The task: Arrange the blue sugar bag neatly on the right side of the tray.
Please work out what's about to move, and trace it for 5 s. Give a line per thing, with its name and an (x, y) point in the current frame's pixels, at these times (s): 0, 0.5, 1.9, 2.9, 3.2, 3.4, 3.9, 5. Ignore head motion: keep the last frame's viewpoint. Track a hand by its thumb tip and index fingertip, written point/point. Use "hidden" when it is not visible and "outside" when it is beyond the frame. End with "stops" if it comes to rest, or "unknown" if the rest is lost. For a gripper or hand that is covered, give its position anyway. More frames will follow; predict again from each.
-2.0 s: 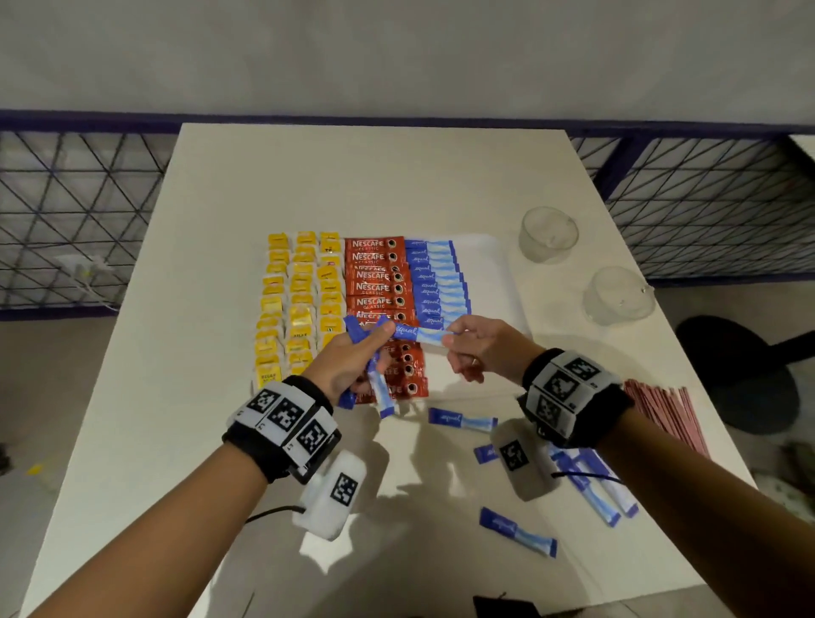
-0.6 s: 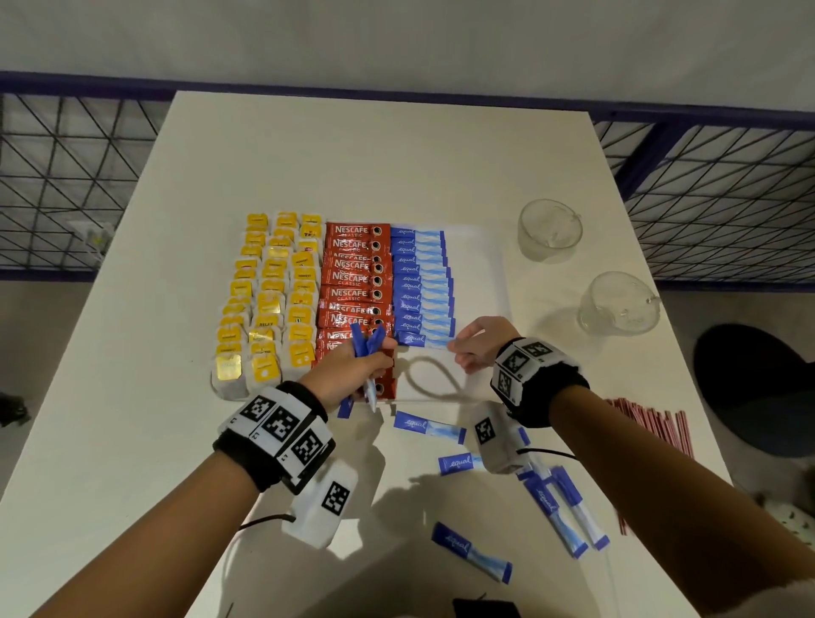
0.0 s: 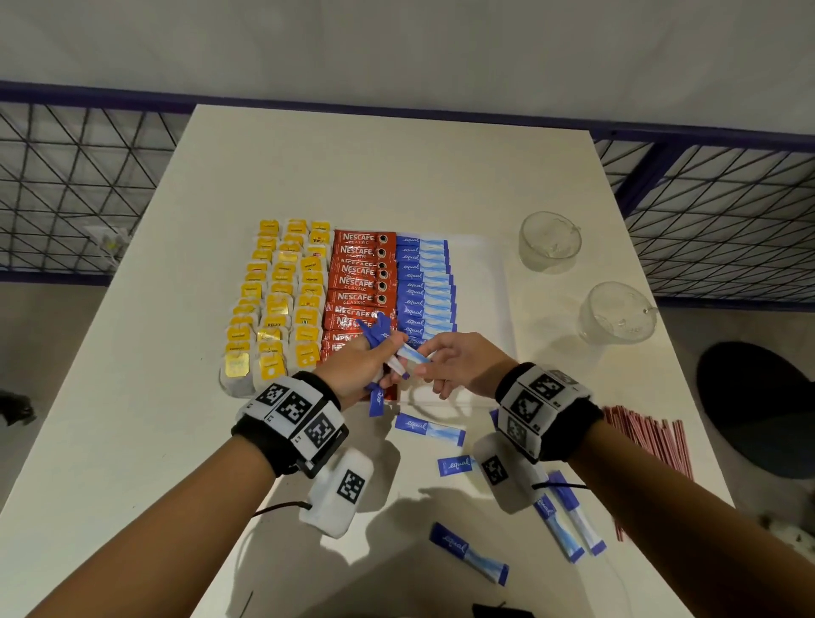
blue sugar sachet: (407, 353) (431, 353) (429, 355) hidden hidden hidden hidden hidden
blue sugar sachet: hidden hidden hidden (429, 357) (434, 354) (412, 345) (394, 358) (440, 364)
bunch of blue sugar sachets: (378, 347) (375, 346) (367, 349) (374, 388) (378, 353) (360, 337) (366, 341) hidden
left hand: (403, 332)/(412, 354) (408, 349)/(397, 361) (388, 355)/(393, 362) (406, 350)/(413, 372) (404, 360)/(408, 362) (388, 338)/(391, 331) (389, 349)/(389, 359) (424, 360)/(419, 347)
right hand: (412, 370)/(418, 361) (446, 361)/(443, 349) (452, 357)/(467, 353) (455, 343)/(447, 339) (451, 354)/(445, 348) (437, 351)/(433, 345) (383, 365)/(407, 356) (459, 372)/(465, 375)

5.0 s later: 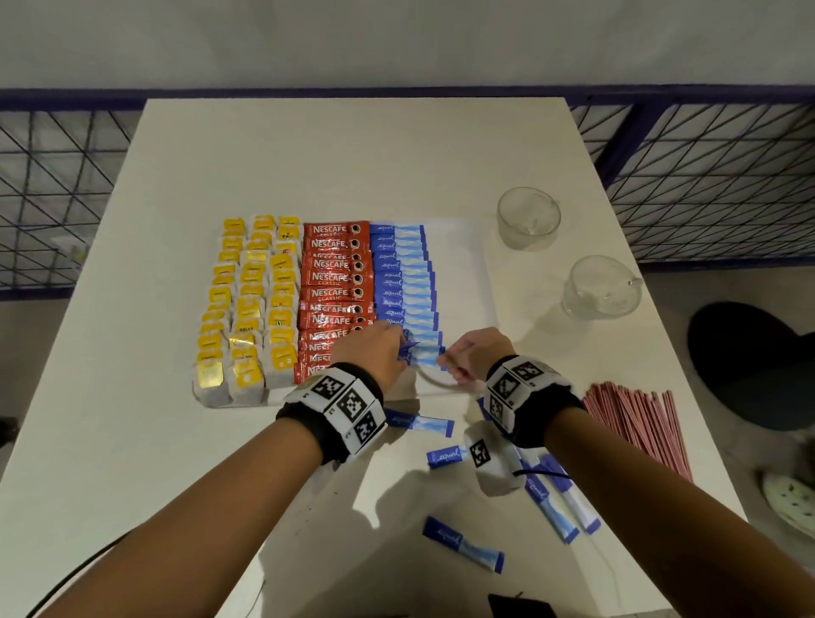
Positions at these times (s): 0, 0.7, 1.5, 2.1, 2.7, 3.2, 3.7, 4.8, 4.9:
blue sugar sachet: hidden (420, 364) (410, 374) (413, 384) (424, 414) (424, 360) (420, 369) stops
bunch of blue sugar sachets: hidden hidden (346, 368) (347, 376) (381, 381) (358, 364) hidden hidden hidden
left hand: (406, 352)/(400, 339) (426, 371)/(407, 376) (382, 366)/(383, 374) (390, 379)/(399, 373) (425, 390)/(415, 387) (394, 351)/(388, 367) (403, 369)/(397, 359) (406, 375)/(393, 366) (404, 373)/(392, 363)
right hand: (444, 361)/(449, 364) (425, 367)/(419, 336) (439, 372)/(436, 368) (441, 384)/(442, 377) (420, 376)/(415, 366) (430, 363)/(431, 369) (430, 364)/(440, 372) (439, 323)/(439, 316) (436, 322)/(437, 315)

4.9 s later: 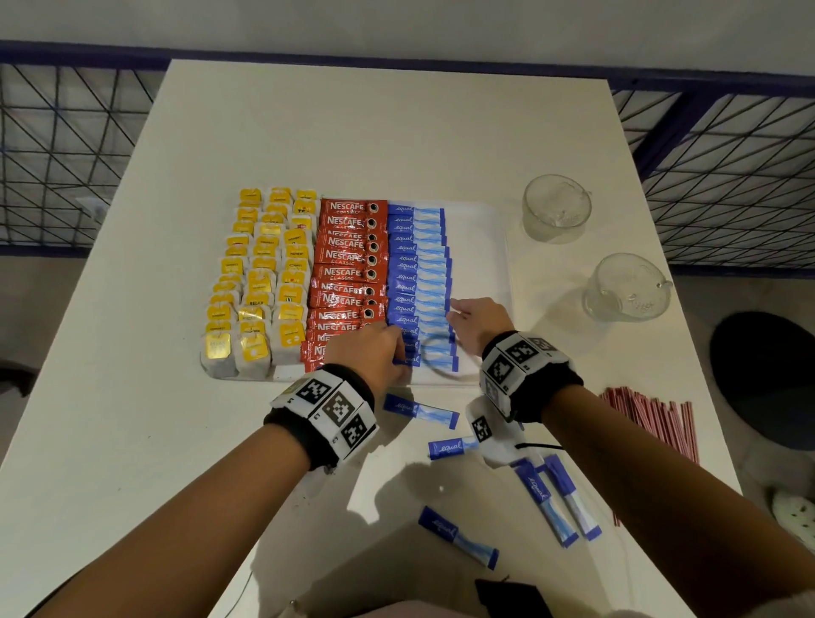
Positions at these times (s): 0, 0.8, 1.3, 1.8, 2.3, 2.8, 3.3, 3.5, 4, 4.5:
blue sugar sachet: hidden hidden (413, 333) (424, 373) (423, 372) (429, 372) (429, 372) (423, 375) stops
blue sugar sachet: (422, 412) (422, 412) (422, 412) (422, 412) (422, 412) (422, 412) (422, 412) (436, 418) (447, 423) (467, 418)
blue sugar sachet: (458, 446) (458, 446) (458, 446) (458, 446) (458, 446) (458, 446) (458, 446) (458, 446) (458, 446) (474, 440)
blue sugar sachet: (499, 415) (499, 415) (499, 415) (499, 415) (499, 415) (499, 415) (499, 415) (503, 416) (492, 410) (542, 425)
left hand: (411, 360)/(400, 350) (409, 348)/(392, 342) (404, 279)/(439, 277) (402, 352)/(405, 367) (423, 377)/(415, 377) (414, 361)/(412, 350) (428, 370)/(423, 354) (440, 411)/(441, 397) (442, 423)/(433, 409) (473, 455)/(462, 418)
right hand: (449, 311)/(450, 303) (450, 298)/(455, 284) (406, 358)/(415, 366) (435, 382)/(435, 382) (429, 365)/(439, 367) (448, 364)/(451, 365) (458, 363)/(463, 369) (500, 399)/(501, 394) (488, 429)/(512, 425) (554, 438)/(555, 428)

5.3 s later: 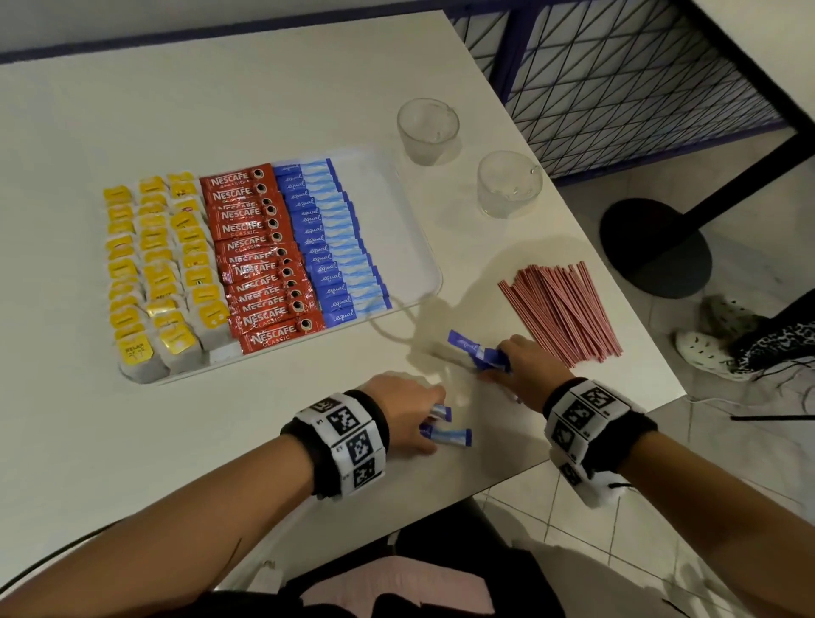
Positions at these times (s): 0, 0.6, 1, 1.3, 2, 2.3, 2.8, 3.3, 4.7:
blue sugar sachet: (478, 349) (395, 304) hidden hidden hidden hidden hidden hidden hidden
bunch of blue sugar sachets: hidden (352, 328) (377, 317) (409, 319) (377, 305) (346, 291) (247, 248) (214, 233) (252, 239)
blue sugar sachet: hidden (463, 387) (463, 387) (463, 387) (487, 374) (436, 343) (317, 260) (317, 159) (288, 153)
left hand: (437, 439)/(431, 406) (362, 330)/(356, 319) (400, 305)/(403, 315) (429, 316)/(432, 315) (397, 288)/(392, 336) (382, 302)/(365, 331) (303, 255)/(287, 268) (241, 224)/(249, 272) (283, 228)/(278, 276)
right hand: (478, 370)/(494, 363) (392, 326)/(408, 327) (381, 358)/(365, 350) (422, 354)/(422, 307) (490, 380)/(488, 357) (447, 349)/(454, 343) (341, 263)/(334, 258) (350, 163)/(346, 158) (279, 203)/(292, 197)

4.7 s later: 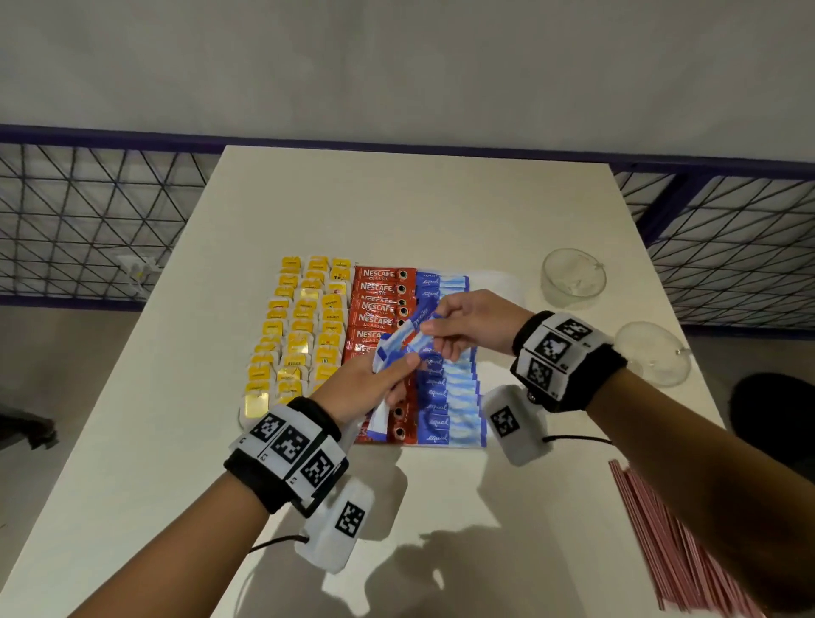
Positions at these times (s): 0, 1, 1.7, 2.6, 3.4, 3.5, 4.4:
bunch of blue sugar sachets: (388, 357) (373, 375) (372, 358) (377, 361) (384, 378) (383, 377) (360, 361)
blue sugar sachet: (413, 325) (428, 368) (445, 284) (439, 282) hidden hidden hidden
blue sugar sachet: hidden hidden hidden (385, 353) (435, 370) (435, 370) (442, 300)
left hand: (416, 351)/(400, 402) (399, 358)/(401, 386) (390, 346)/(401, 359) (393, 337)/(403, 353) (415, 380)/(404, 394) (412, 375)/(407, 391) (385, 350)/(387, 363)
right hand: (420, 327)/(435, 328) (442, 344)/(448, 340) (469, 285)/(473, 281) (422, 307)/(423, 307) (451, 354)/(456, 353) (458, 355)/(461, 355) (465, 301)/(472, 303)

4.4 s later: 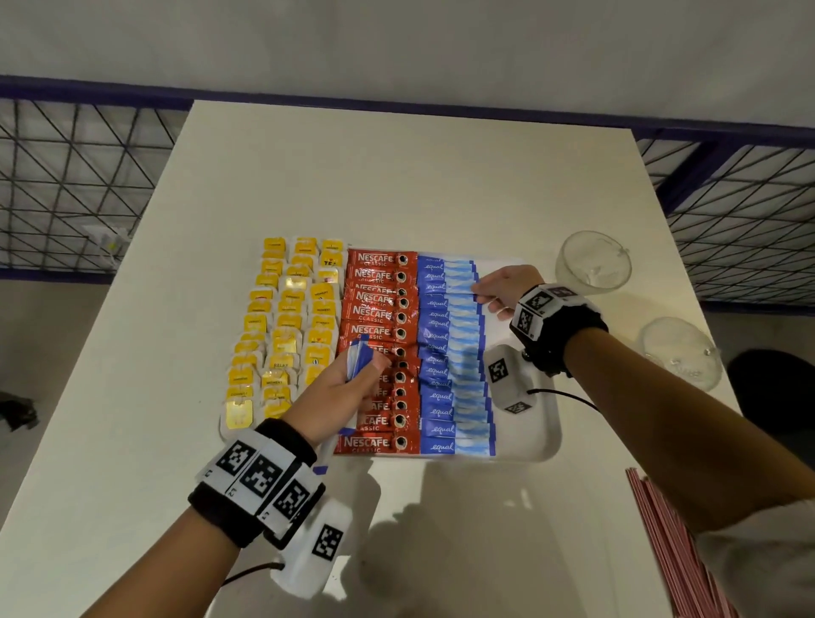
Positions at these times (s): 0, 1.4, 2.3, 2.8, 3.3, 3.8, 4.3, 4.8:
bunch of blue sugar sachets: (357, 366) (371, 372) (374, 359) (357, 346) (353, 347) (354, 345) (336, 331) (379, 369)
blue sugar sachet: (448, 291) (460, 315) hidden hidden hidden hidden hidden hidden
blue sugar sachet: hidden (418, 396) (429, 369) (465, 305) (451, 307) (453, 303) hidden hidden
blue sugar sachet: hidden hidden hidden hidden hidden hidden (407, 382) (439, 391)
left hand: (385, 353)/(387, 367) (402, 351)/(409, 364) (411, 358)/(399, 377) (390, 336)/(403, 346) (382, 335)/(397, 348) (389, 342)/(375, 349) (373, 333)/(368, 338) (420, 380)/(418, 412)
right hand: (472, 290)/(480, 293) (417, 408)/(412, 399) (446, 368)/(443, 370) (491, 309)/(489, 311) (475, 309)/(495, 318) (428, 336)/(443, 340) (389, 412)/(399, 417) (442, 393)/(422, 376)

